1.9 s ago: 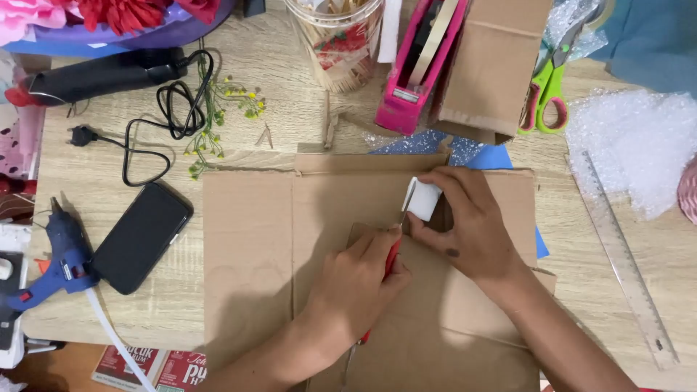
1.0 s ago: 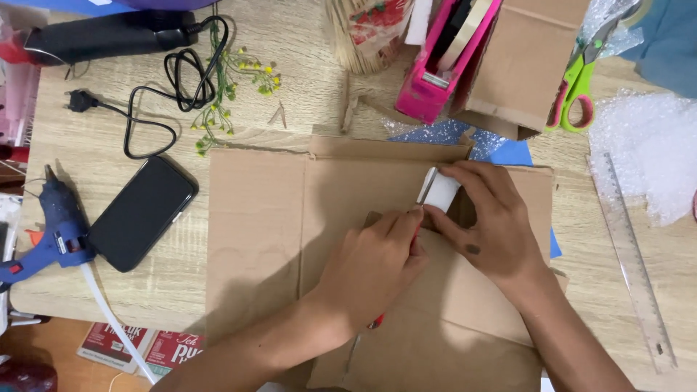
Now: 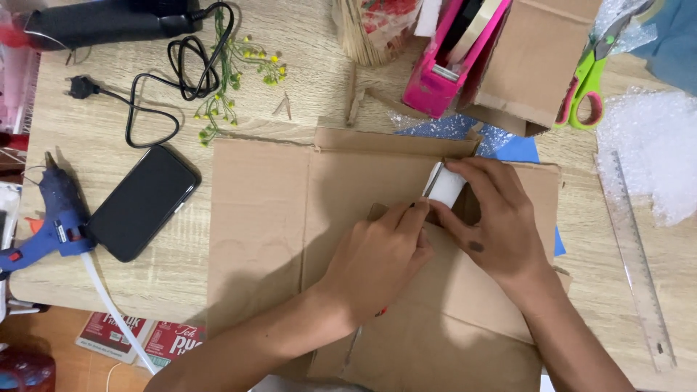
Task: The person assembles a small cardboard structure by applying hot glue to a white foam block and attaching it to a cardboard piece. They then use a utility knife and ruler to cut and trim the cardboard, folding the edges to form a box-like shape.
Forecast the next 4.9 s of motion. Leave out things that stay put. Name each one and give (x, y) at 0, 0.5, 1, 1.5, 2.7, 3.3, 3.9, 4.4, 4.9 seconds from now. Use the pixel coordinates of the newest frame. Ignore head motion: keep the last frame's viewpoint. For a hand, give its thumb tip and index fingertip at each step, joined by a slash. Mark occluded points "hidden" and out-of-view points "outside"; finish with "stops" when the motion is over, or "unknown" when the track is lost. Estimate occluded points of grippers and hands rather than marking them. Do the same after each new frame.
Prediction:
white foam block: (444, 185) (446, 185) (445, 184) (447, 182) (457, 181) (459, 181) (456, 180) (457, 178) (462, 176)
red utility knife: (408, 242) (407, 240) (408, 243) (407, 236) (410, 247) (413, 244) (412, 233) (395, 254) (301, 138)
thin white foam offcut: hidden hidden hidden hidden (432, 173) (432, 173) (422, 179) (415, 203) hidden
left hand: (417, 238)/(423, 208) (414, 240)/(421, 204) (414, 246)/(420, 211) (417, 234)/(424, 200) (414, 246)/(421, 210) (417, 248)/(424, 210) (417, 222)/(422, 195) (389, 255)/(402, 232) (310, 147)/(302, 124)
right hand: (433, 201)/(450, 166) (433, 203)/(451, 164) (436, 199)/(452, 164) (435, 199)/(452, 164) (450, 191)/(452, 163) (450, 194)/(460, 168) (448, 188)/(455, 168) (453, 187)/(459, 169) (465, 188)/(463, 164)

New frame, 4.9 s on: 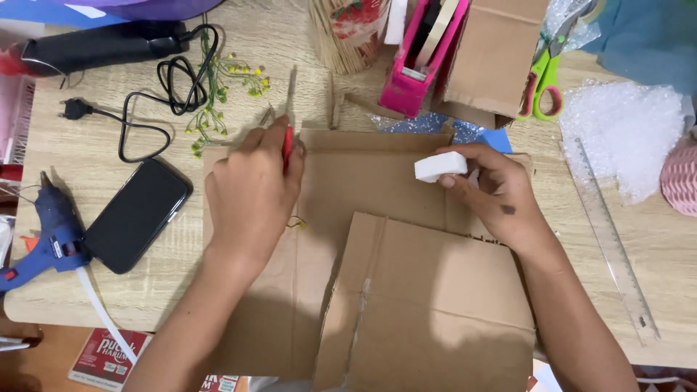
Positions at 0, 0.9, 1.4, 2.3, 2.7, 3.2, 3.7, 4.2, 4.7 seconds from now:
white foam block: (440, 167) (425, 196) (365, 236) (354, 228) (357, 227) (373, 240) (373, 244) (366, 244) (371, 195)
small creased cardboard piece: (430, 309) (430, 309) (430, 309) (430, 309) (430, 309) (443, 330) (443, 334) (437, 340) (400, 295)
left hand: (296, 148)/(287, 127) (414, 214)/(407, 192) (355, 242)/(361, 221) (342, 228)/(343, 218) (349, 240)/(341, 210) (365, 259)/(364, 224) (372, 259)/(365, 229) (378, 251)/(363, 244) (380, 201)/(361, 209)
right hand: (444, 178)/(441, 156) (496, 166)/(489, 134) (426, 213)/(421, 195) (366, 247)/(364, 215) (373, 242)/(366, 213) (380, 251)/(367, 220) (375, 261)/(368, 227) (375, 253)/(363, 224) (410, 216)/(404, 179)

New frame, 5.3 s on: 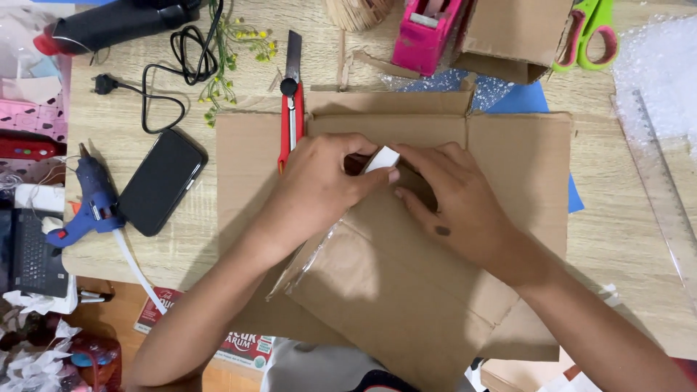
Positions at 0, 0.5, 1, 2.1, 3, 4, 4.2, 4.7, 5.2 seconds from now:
white foam block: (382, 161) (419, 137) (418, 140) (399, 171) (380, 176) (370, 222) (330, 272) (303, 278) (304, 280)
small creased cardboard piece: (408, 267) (426, 243) (427, 243) (453, 245) (441, 241) (454, 265) (436, 275) (413, 265) (411, 262)
blue hot glue gun: (94, 204) (94, 204) (94, 204) (94, 204) (94, 204) outside (41, 302) (216, 267) (221, 276)
left hand: (393, 173)/(387, 170) (431, 147)/(398, 157) (428, 147)/(427, 150) (411, 167)/(374, 180) (362, 191)/(368, 193) (27, 279)/outside (45, 349)/(52, 305) (217, 294)/(197, 297) (233, 302)/(197, 317)
right hand: (400, 189)/(395, 148) (429, 162)/(427, 115) (430, 153)/(420, 113) (401, 206)/(394, 168) (379, 195)/(379, 145) (339, 267)/(372, 219) (322, 312)/(331, 284) (299, 326)/(312, 290) (297, 325)/(310, 293)

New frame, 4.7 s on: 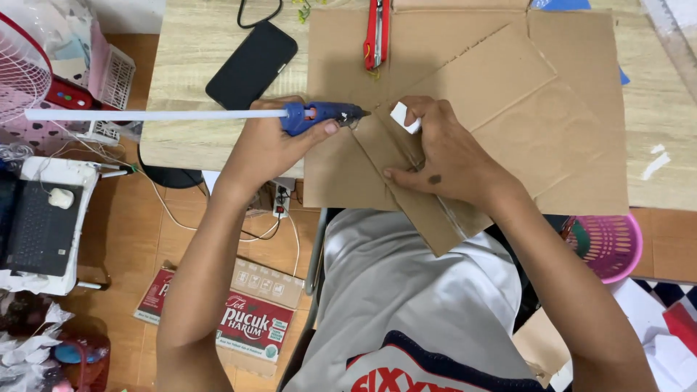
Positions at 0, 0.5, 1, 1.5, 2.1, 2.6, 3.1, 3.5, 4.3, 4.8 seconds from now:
blue hot glue gun: (318, 117) (330, 114) (324, 119) (311, 125) (335, 111) (332, 111) (348, 109) (347, 114) (348, 100) (346, 105)
left hand: (334, 119)/(306, 134) (356, 114)/(316, 138) (345, 119)/(303, 144) (331, 126)/(290, 153) (364, 113)/(320, 132) (363, 111)/(316, 134) (378, 116)/(332, 132) (378, 122)/(336, 136) (379, 106)/(327, 122) (378, 112)/(319, 125)

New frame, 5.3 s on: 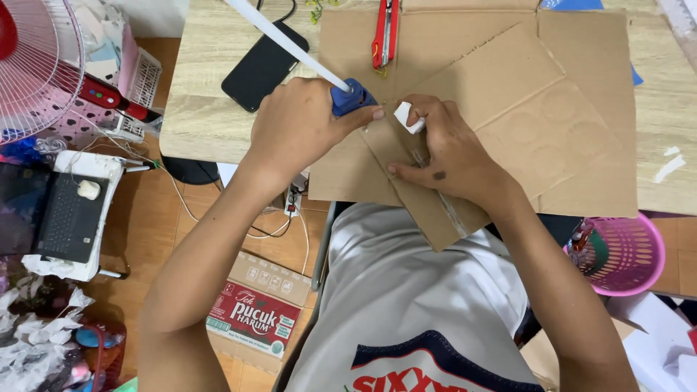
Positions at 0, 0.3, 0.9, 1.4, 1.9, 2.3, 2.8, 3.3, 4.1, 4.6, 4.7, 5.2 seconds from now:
blue hot glue gun: (351, 98) (334, 105) (340, 105) (339, 105) (319, 111) (323, 109) (330, 111) (332, 105) (341, 102) (347, 98) (347, 92) (357, 89)
left hand: (382, 107)/(325, 126) (370, 115)/(310, 133) (375, 113)/(316, 130) (373, 117)/(314, 133) (345, 118)/(294, 142) (351, 115)/(297, 139) (358, 116)/(301, 141) (370, 108)/(311, 132) (380, 110)/(317, 130) (388, 108)/(326, 129) (382, 102)/(354, 115) (395, 100)/(355, 113)

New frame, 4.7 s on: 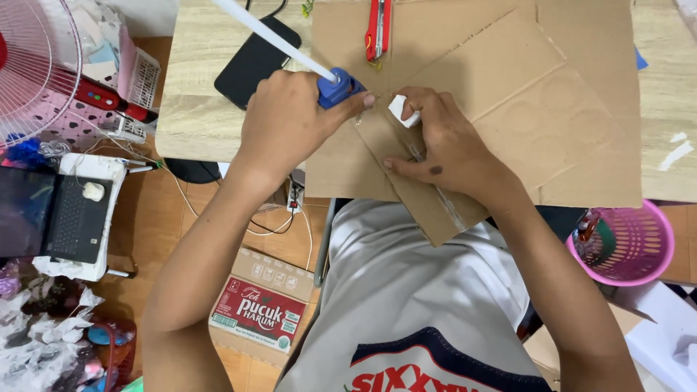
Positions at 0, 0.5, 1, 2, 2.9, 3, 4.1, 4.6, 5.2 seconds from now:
white foam block: (404, 110) (403, 112) (404, 112) (404, 112) (403, 111) (403, 111) (427, 102) (452, 97) (471, 95)
small creased cardboard piece: (487, 126) (486, 128) (485, 127) (486, 127) (485, 126) (485, 126) (507, 127) (528, 129) (533, 137)
blue hot glue gun: (338, 88) (348, 85) (355, 88) (320, 98) (314, 95) (314, 98) (189, 82) (196, 84) (184, 91)
left hand: (373, 97)/(347, 111) (386, 95)/(348, 109) (395, 99)/(339, 124) (354, 106)/(298, 135) (354, 107)/(323, 122) (351, 107)/(307, 126) (193, 106)/(176, 92) (200, 112)/(188, 87) (440, 112)/(408, 126)
right hand: (390, 164)/(405, 116) (389, 166)/(405, 118) (390, 166)/(406, 120) (388, 165)/(408, 121) (389, 165)/(406, 120) (390, 164)/(405, 117) (411, 158)/(429, 117) (431, 152)/(454, 111) (478, 116)/(484, 70)

